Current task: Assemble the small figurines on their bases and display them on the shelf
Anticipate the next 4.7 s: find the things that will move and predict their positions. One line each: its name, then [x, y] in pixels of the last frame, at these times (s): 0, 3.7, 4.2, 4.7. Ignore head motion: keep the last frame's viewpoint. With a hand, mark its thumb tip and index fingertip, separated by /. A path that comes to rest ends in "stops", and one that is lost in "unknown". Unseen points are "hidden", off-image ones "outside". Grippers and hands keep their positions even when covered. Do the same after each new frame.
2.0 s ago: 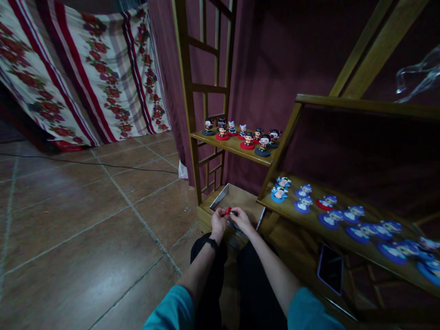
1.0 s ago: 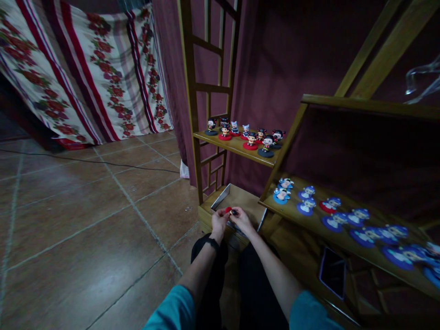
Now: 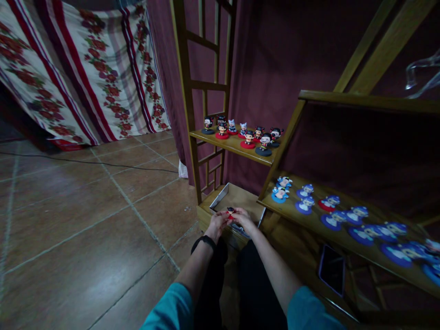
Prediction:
small black-haired figurine with red base: [230, 214] [218, 208] stops
left hand: [230, 214]/[228, 213] [220, 210]/[217, 209] stops

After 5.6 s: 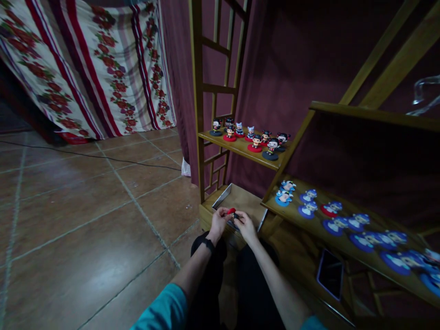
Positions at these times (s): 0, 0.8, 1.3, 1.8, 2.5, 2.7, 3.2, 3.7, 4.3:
small black-haired figurine with red base: [232, 214] [234, 216] [236, 215] [235, 215] [235, 215] [234, 214] [233, 215] [220, 199] [215, 171]
left hand: [233, 216]/[229, 213] [234, 217]/[233, 212] [235, 217]/[233, 212] [236, 215]/[235, 212] [238, 219]/[236, 212] [238, 220]/[236, 212] [239, 223]/[237, 216] [228, 204]/[219, 198] [221, 179]/[213, 172]

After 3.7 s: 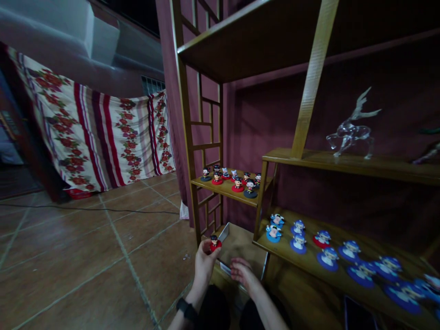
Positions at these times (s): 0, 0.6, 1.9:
small black-haired figurine with red base: [214, 243] [205, 215] [210, 205]
left hand: [222, 248]/[214, 242] [211, 222]/[204, 216] [216, 211]/[208, 207]

